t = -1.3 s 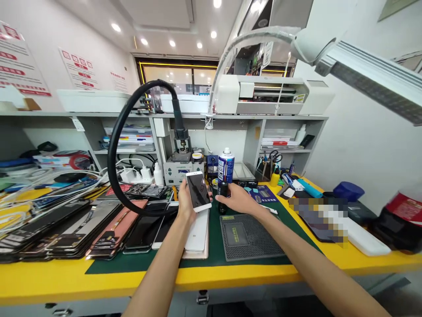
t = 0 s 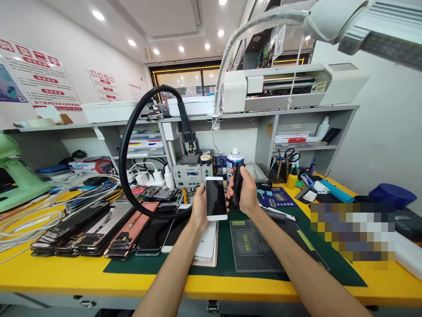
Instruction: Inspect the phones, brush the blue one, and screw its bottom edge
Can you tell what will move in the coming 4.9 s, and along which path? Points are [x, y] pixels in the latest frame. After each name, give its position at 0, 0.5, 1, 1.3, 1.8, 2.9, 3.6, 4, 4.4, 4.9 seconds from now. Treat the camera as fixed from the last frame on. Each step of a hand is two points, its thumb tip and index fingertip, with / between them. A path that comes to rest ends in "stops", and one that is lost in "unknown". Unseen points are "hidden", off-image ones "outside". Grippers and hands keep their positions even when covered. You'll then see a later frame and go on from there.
white smartphone with black screen: [216, 198] [218, 201] [220, 201] [217, 200] [207, 190] [204, 187] stops
slim black cylindrical tool: [237, 185] [238, 184] [245, 185] [249, 184] [239, 192] hidden [239, 174] stops
left hand: [207, 184]/[221, 186] [210, 186]/[225, 187] [212, 186]/[226, 188] [209, 186]/[223, 187] [198, 184]/[211, 180] [191, 179]/[205, 178] [196, 182]/[204, 181] [196, 181]/[207, 181] [196, 181]/[209, 182] [193, 179]/[205, 183]
right hand: [242, 165]/[232, 172] [243, 165]/[235, 173] [256, 162]/[241, 183] [245, 163]/[243, 182] [229, 177]/[241, 194] [220, 191]/[219, 180] [214, 192]/[210, 190] [212, 196]/[203, 192] stops

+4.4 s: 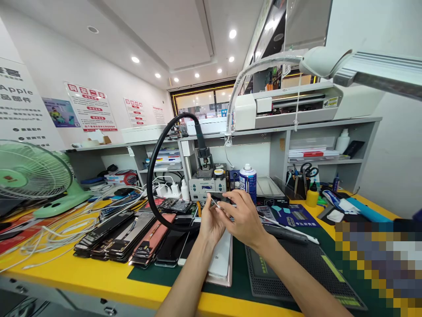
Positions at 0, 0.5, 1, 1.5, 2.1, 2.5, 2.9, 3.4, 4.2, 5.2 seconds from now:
white smartphone with black screen: [218, 202] [217, 200] [216, 198] [217, 194] [225, 204] [226, 209] [227, 212] [228, 216] [225, 212] [229, 213]
left hand: [210, 195]/[223, 196] [208, 193]/[219, 197] [210, 191]/[220, 194] [211, 192]/[221, 190] [216, 195]/[224, 190] [218, 199]/[225, 192] [221, 201]/[234, 200] [221, 204]/[239, 206] [215, 200]/[238, 205] [226, 199]/[240, 202]
right hand: [222, 208]/[219, 206] [223, 210]/[219, 208] [224, 213]/[217, 206] [224, 212]/[216, 202] [228, 201]/[217, 191] [224, 197]/[219, 182] [222, 197]/[221, 179] [224, 190]/[221, 186] [231, 185]/[227, 184] [242, 186]/[240, 200]

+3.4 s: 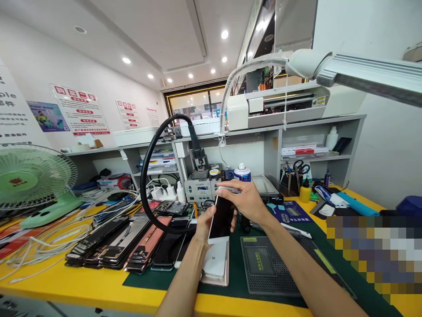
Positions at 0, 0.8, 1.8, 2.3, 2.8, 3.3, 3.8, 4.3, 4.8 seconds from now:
white smartphone with black screen: [222, 217] [220, 213] [224, 214] [224, 212] [219, 207] [217, 206] [216, 205] [213, 205] [210, 203]
left hand: [215, 205]/[234, 205] [210, 201]/[233, 205] [221, 200]/[234, 202] [221, 200]/[230, 206] [217, 199]/[224, 200] [217, 199]/[222, 200] [215, 201]/[220, 201] [212, 203]/[217, 201] [205, 201]/[212, 204]
right hand: [218, 190]/[215, 187] [225, 186]/[221, 185] [236, 186]/[235, 200] [233, 192]/[232, 197] [224, 206]/[221, 196] [221, 214]/[219, 195] [218, 216]/[217, 197] [217, 208]/[216, 199] [220, 204]/[222, 218]

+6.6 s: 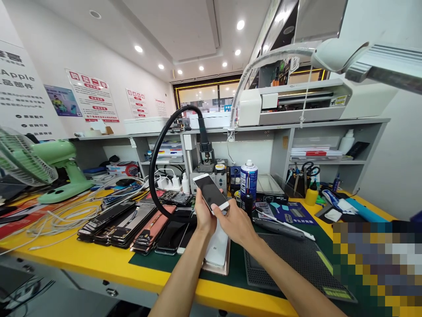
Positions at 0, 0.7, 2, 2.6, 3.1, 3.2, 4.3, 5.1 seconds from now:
right hand: [215, 205]/[225, 211] [212, 209]/[222, 216] [218, 206]/[225, 218] [222, 203]/[224, 218] stops

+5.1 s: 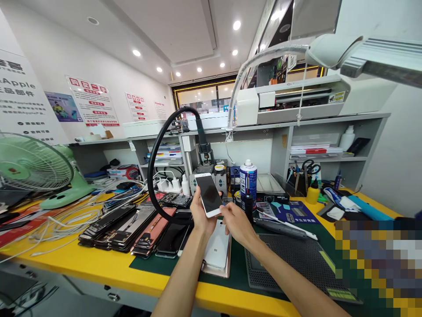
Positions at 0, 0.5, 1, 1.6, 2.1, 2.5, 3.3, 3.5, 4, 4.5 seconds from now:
white smartphone with black screen: [209, 194] [212, 195] [217, 207] [227, 203] [230, 208] [226, 215] [222, 199] [220, 198] [209, 194] [205, 195]
left hand: [200, 185]/[215, 189] [212, 188]/[212, 189] [215, 192]/[213, 187] [233, 213]/[228, 193] [237, 215]/[232, 198] [223, 202]/[224, 202] [218, 198]/[222, 186] [218, 196]/[218, 184] [199, 184]/[212, 183] [193, 185]/[212, 183]
right hand: [221, 205]/[223, 215] [213, 215]/[214, 213] [220, 228]/[214, 213] [224, 218]/[222, 207] [224, 216]/[223, 202] [225, 217]/[223, 200] [214, 213]/[225, 204] [213, 215]/[223, 204] [214, 210]/[214, 204] [217, 209]/[218, 220]

